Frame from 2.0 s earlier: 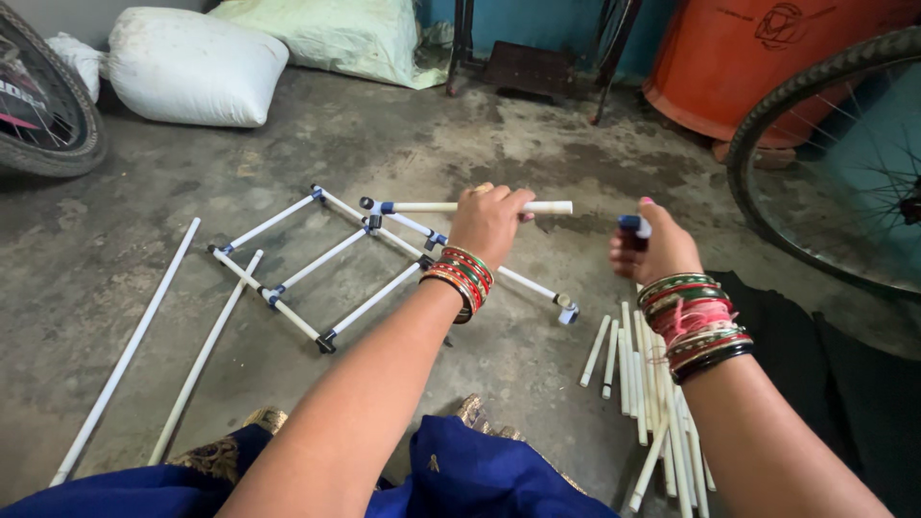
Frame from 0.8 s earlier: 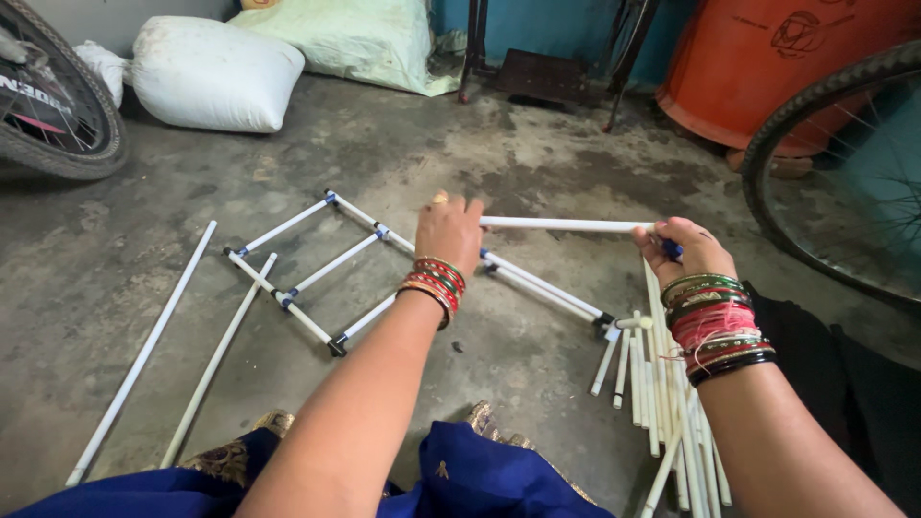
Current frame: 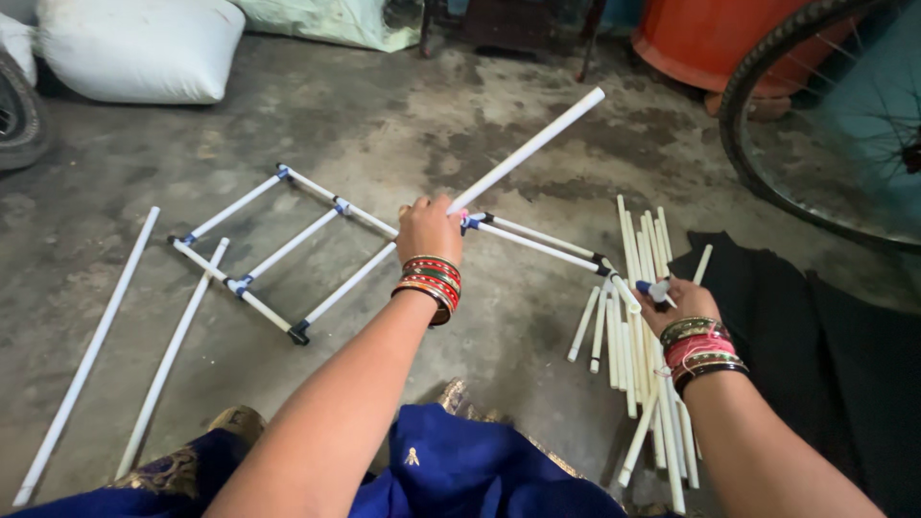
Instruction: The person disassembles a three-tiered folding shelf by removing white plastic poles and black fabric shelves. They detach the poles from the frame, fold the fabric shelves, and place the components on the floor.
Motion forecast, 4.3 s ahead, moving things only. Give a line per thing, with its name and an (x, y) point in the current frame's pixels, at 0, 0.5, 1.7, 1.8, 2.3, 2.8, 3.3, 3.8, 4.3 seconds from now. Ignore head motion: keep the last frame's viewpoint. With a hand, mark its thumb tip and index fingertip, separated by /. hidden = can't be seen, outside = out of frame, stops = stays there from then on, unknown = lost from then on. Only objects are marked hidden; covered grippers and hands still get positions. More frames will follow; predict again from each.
white pole shelf frame with black and blue joints: (540, 242) (546, 237) (505, 217) (507, 221) (514, 217) (522, 219) (525, 223) (522, 222) (529, 227)
white plastic pole: (521, 154) (527, 143) (496, 128) (501, 130) (535, 127) (553, 126) (556, 119) (548, 115) (573, 143)
blue and white plastic connector: (655, 291) (605, 316) stops
left hand: (461, 211)/(448, 210) (463, 205)/(450, 205) (474, 229)/(471, 216) (475, 228)/(472, 212) (488, 223)/(485, 209) (495, 218)/(491, 202) (503, 215)/(497, 199) (509, 212)/(505, 196) (515, 212)/(507, 194)
right hand: (634, 299)/(654, 294) (675, 305)/(666, 308) (521, 155)/(514, 143) (528, 154)/(517, 138) (512, 171)/(511, 165) (518, 181)/(526, 177) (524, 181)/(528, 171) (525, 176)/(532, 166) (543, 186)/(558, 159)

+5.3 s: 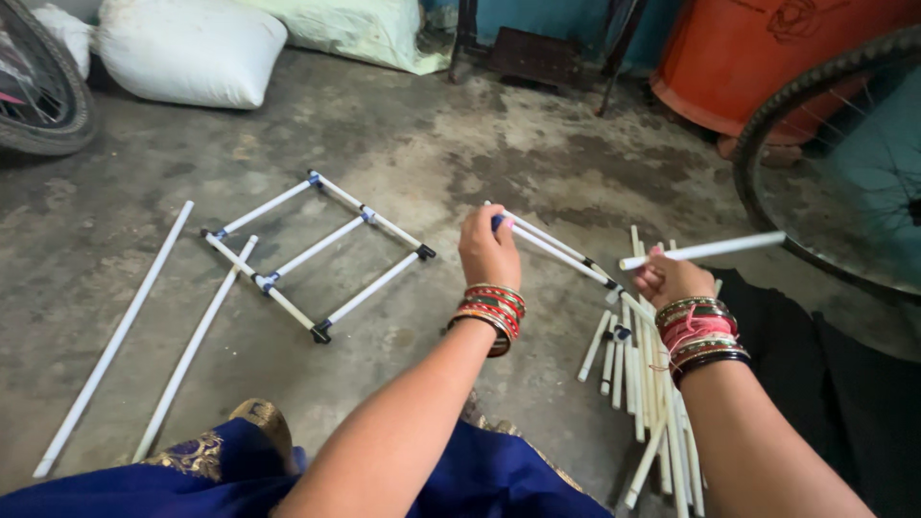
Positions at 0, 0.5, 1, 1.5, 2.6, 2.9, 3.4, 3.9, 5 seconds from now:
white pole shelf frame with black and blue joints: (553, 248) (543, 244) (550, 241) (609, 205) (660, 145) (661, 152) (663, 207) (615, 175) (469, 189)
white plastic pole: (702, 250) (706, 331) (675, 345) (611, 304) stops
white plastic pole: hidden (641, 292) (639, 304) (670, 315) (691, 285) (691, 288) (675, 296) (650, 272) (622, 251)
blue and white plastic connector: (498, 222) (484, 220) (473, 220) (481, 205) (479, 219) (460, 231) (525, 305) (603, 328) (603, 328)
left hand: (508, 219)/(499, 208) (484, 218)/(475, 209) (475, 219)/(470, 210) (489, 205)/(473, 187) (458, 204)/(485, 230) (447, 220)/(459, 229) (526, 291)/(522, 291) (565, 262)/(564, 245) (554, 192)/(558, 169)
right hand: (650, 254)/(651, 253) (663, 345)/(662, 354) (677, 322)/(660, 339) (675, 280)/(654, 282) (718, 245)/(694, 238) (721, 246)/(695, 239) (699, 253)/(672, 247) (657, 236)/(627, 233) (591, 223)/(599, 222)

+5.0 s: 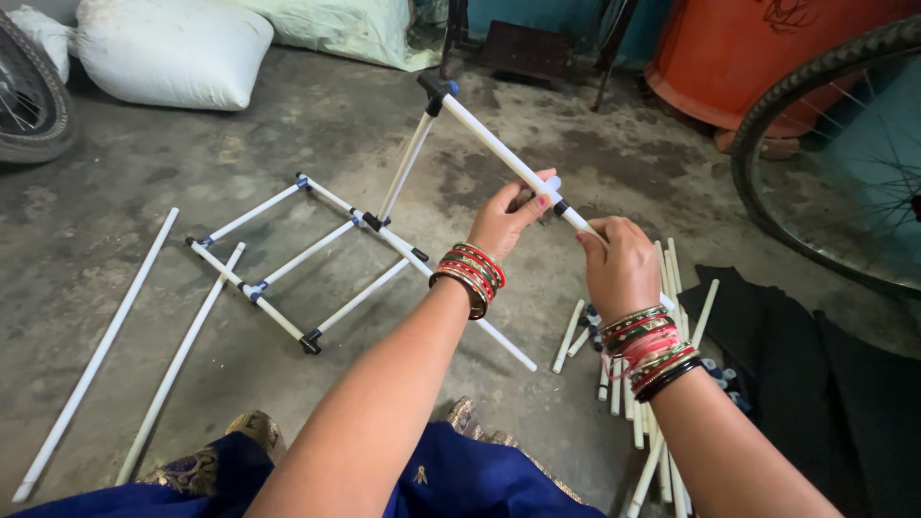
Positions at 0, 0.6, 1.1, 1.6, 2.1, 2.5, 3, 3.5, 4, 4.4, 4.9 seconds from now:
white pole shelf frame with black and blue joints: (458, 194) (454, 194) (456, 198) (457, 201) (456, 200) (456, 201) (441, 232) (444, 240) (472, 250) (523, 164) (510, 153)
white plastic pole: (616, 259) (614, 237) (615, 237) (615, 237) (613, 246) (617, 244) (645, 229) (658, 374) hidden hidden hidden
left hand: (546, 197)/(551, 172) (538, 190)/(540, 163) (541, 193)/(541, 166) (541, 194)/(539, 169) (540, 197)/(540, 170) (546, 194)/(544, 167) (506, 183)/(502, 165) (506, 195)/(502, 176) (517, 183)/(516, 171) (569, 257)/(552, 252) (556, 250)/(531, 256)
right hand: (583, 230)/(593, 229) (592, 234)/(607, 237) (593, 243)/(612, 239) (600, 236)/(604, 240) (596, 238)/(594, 250) (594, 236)/(603, 245) (623, 234)/(656, 231) (659, 384)/(662, 376) (535, 353)/(549, 336) (544, 299)/(551, 298) (556, 293)/(559, 303)

